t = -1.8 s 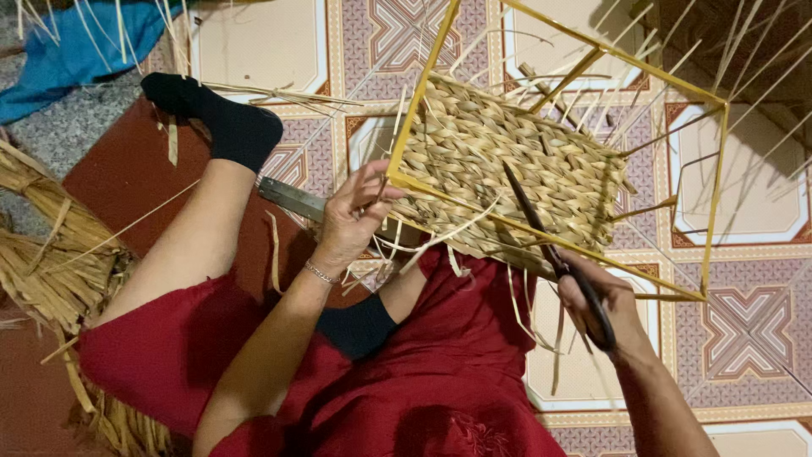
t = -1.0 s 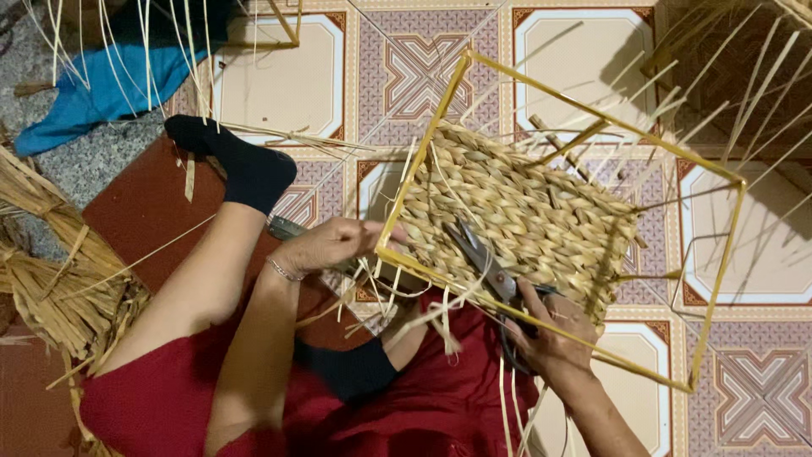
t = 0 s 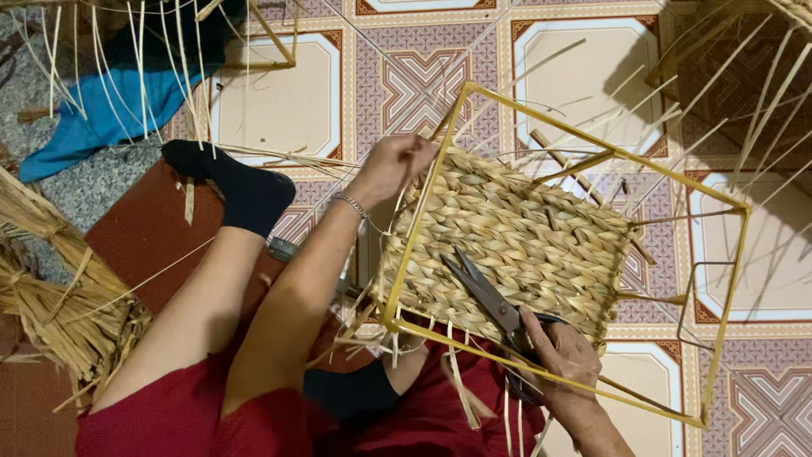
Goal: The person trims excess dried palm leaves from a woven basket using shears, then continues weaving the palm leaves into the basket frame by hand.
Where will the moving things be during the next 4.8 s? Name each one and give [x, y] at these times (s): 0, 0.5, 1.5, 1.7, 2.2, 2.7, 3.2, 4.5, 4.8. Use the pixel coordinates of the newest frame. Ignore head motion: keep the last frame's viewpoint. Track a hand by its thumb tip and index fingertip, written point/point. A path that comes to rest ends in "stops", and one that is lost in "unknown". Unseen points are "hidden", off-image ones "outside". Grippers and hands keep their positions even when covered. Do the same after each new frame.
woven basket with yellow frame: [513, 248] [509, 249] [506, 262] [503, 262] [496, 256] [495, 258] [504, 253] stops
black-handled shears: [507, 315] [503, 320] [488, 276] [476, 264] [461, 260] [477, 267] [486, 284] [503, 280] [501, 282]
left hand: [434, 149]/[434, 153] [424, 151]/[423, 146] [409, 173]/[411, 169] [408, 170]/[415, 173] [407, 170]/[418, 163] [410, 169]/[421, 171] [404, 174]/[407, 167] [392, 174]/[409, 162] [375, 219]/[370, 179]
right hand: [513, 357]/[524, 309] [506, 355]/[522, 310] [495, 311]/[507, 266] [490, 303]/[495, 257] [474, 295]/[478, 257] [484, 302]/[495, 263] [499, 320]/[502, 274] [515, 321]/[524, 276] [504, 313]/[518, 272]

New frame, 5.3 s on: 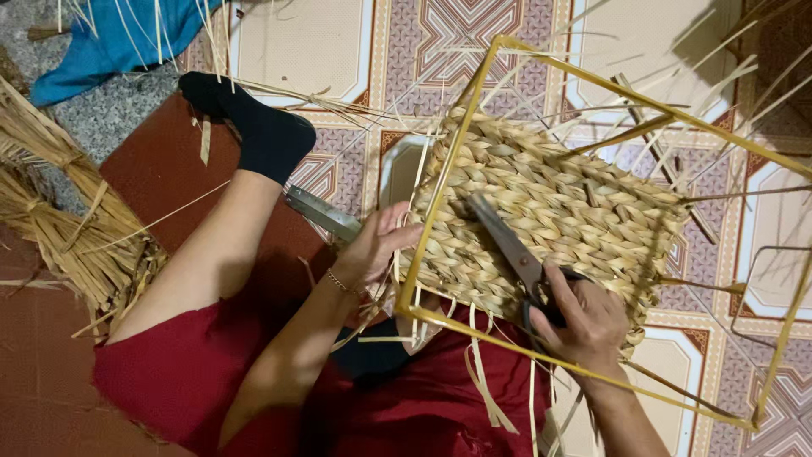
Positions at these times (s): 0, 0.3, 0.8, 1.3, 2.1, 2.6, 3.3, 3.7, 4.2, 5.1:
black-handled shears: [529, 270] [520, 280] [526, 292] [524, 292] [557, 286] [536, 297] [535, 302] [528, 298] [550, 273] [538, 265]
left hand: [421, 224]/[409, 205] [418, 235]/[414, 210] [417, 230]/[409, 214] [424, 236]/[423, 215] [431, 222]/[423, 202] [430, 217]/[425, 191] [432, 214]/[429, 183] [431, 214]/[433, 206] [433, 216]/[412, 185] [432, 225]/[432, 192]
right hand: [527, 304]/[550, 263] [535, 317]/[541, 275] [547, 329]/[541, 279] [541, 329]/[535, 279] [560, 333]/[580, 278] [553, 349]/[562, 298] [552, 350]/[559, 300] [541, 344]/[553, 296] [555, 321]/[577, 274] [536, 304]/[557, 260]

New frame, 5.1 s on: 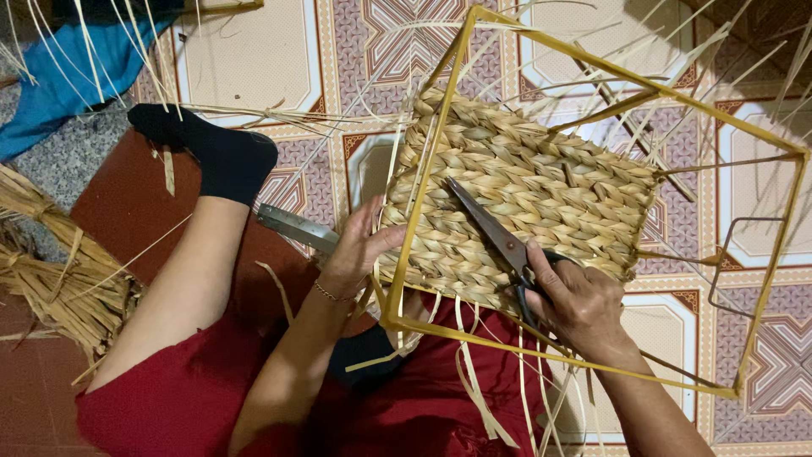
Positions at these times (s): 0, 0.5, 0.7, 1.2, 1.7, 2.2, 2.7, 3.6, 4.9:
black-handled shears: [515, 251] [531, 246] [520, 247] [514, 248] [516, 251] [549, 230] [537, 227] [531, 225] [550, 238]
left hand: [405, 228]/[403, 195] [404, 230]/[405, 201] [403, 232]/[401, 197] [408, 234]/[399, 196] [410, 230]/[403, 193] [404, 234]/[405, 212] [400, 239]/[389, 208] [404, 243]/[401, 208] [403, 240]/[398, 202]
right hand: [520, 290]/[532, 244] [542, 291]/[556, 242] [529, 287]/[538, 240] [519, 283]/[532, 242] [531, 286]/[534, 245] [550, 272]/[572, 227] [544, 269]/[558, 225] [540, 265]/[551, 219] [543, 274]/[567, 231]

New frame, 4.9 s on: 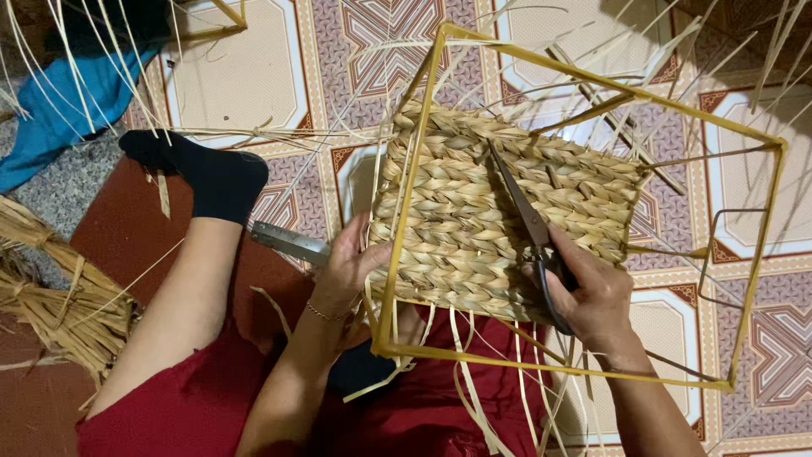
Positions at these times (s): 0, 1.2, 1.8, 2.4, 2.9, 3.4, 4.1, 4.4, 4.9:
woven basket with yellow frame: [507, 213] [509, 214] [502, 212] [491, 221] [491, 220] [506, 217] [519, 200] [516, 191] [510, 189]
black-handled shears: [538, 234] [527, 230] [552, 265] [592, 278] [580, 285] [559, 255] [569, 268] [558, 304] [662, 352]
left hand: [392, 244]/[387, 207] [390, 246]/[366, 210] [366, 231]/[364, 211] [376, 255]/[354, 219] [375, 252]/[352, 223] [391, 247]/[381, 217] [395, 236]/[411, 207] [400, 227]/[386, 187] [409, 227]/[391, 189]
right hand: [533, 269]/[554, 225] [526, 264]/[543, 223] [543, 313]/[568, 265] [633, 294]/[576, 297] [601, 309]/[563, 312] [556, 291]/[575, 248] [577, 310]/[591, 264] [582, 354]/[583, 296] [679, 404]/[689, 348]

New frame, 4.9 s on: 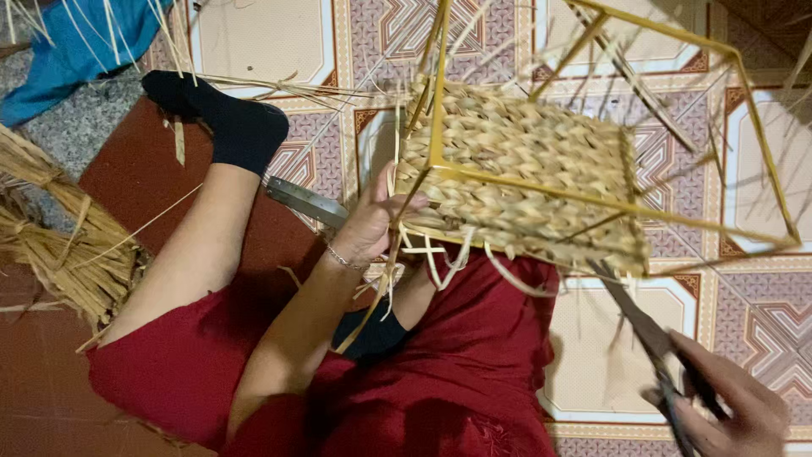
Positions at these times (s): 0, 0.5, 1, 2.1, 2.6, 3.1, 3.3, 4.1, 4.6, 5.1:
woven basket with yellow frame: [520, 171] [514, 159] [515, 162] [507, 150] [504, 147] [508, 148] [510, 148] [510, 149] stops
black-handled shears: [657, 343] [571, 346] [549, 328] [536, 289] [513, 282] [508, 280] [518, 280] [508, 276] [498, 268] [540, 320]
left hand: [415, 202]/[398, 163] [429, 206]/[415, 173] [421, 219]/[421, 178] [420, 230]/[399, 167] [422, 193]/[412, 153] [420, 190]/[410, 157] [424, 195]/[402, 159] [427, 219]/[406, 163] [433, 216]/[405, 168] [429, 204]/[403, 161]
right hand: [669, 393]/[684, 341] [592, 402]/[596, 346] [565, 363]/[560, 318] [555, 330]/[553, 276] [511, 323]/[523, 268] [507, 314]/[516, 268] [505, 315]/[524, 269] [505, 318]/[524, 263] [503, 302]/[512, 261] [532, 355]/[553, 307]

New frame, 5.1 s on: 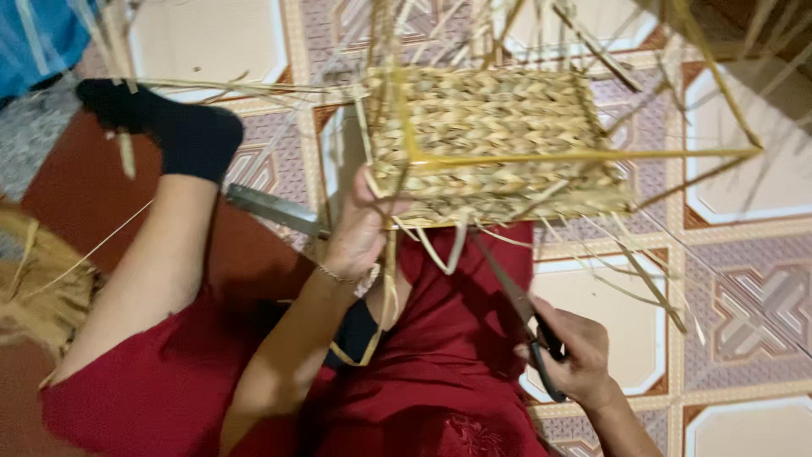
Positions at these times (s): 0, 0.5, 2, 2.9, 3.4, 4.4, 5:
woven basket with yellow frame: [491, 143] [494, 135] [471, 129] [469, 126] [468, 125] [476, 140] [468, 147]
black-handled shears: [523, 308] [579, 347] [567, 269] [572, 275] [585, 281] [650, 352] [639, 283]
left hand: [407, 197]/[378, 154] [379, 227]/[374, 141] [368, 224]/[340, 152] [367, 225]/[339, 151] [364, 224]/[338, 146] [362, 205]/[348, 149] [348, 203]/[345, 177]
right hand: [516, 344]/[535, 295] [578, 381]/[601, 341] [568, 314]/[589, 278] [574, 315]/[594, 283] [586, 322]/[609, 287] [626, 365]/[670, 343] [625, 311]/[655, 299]

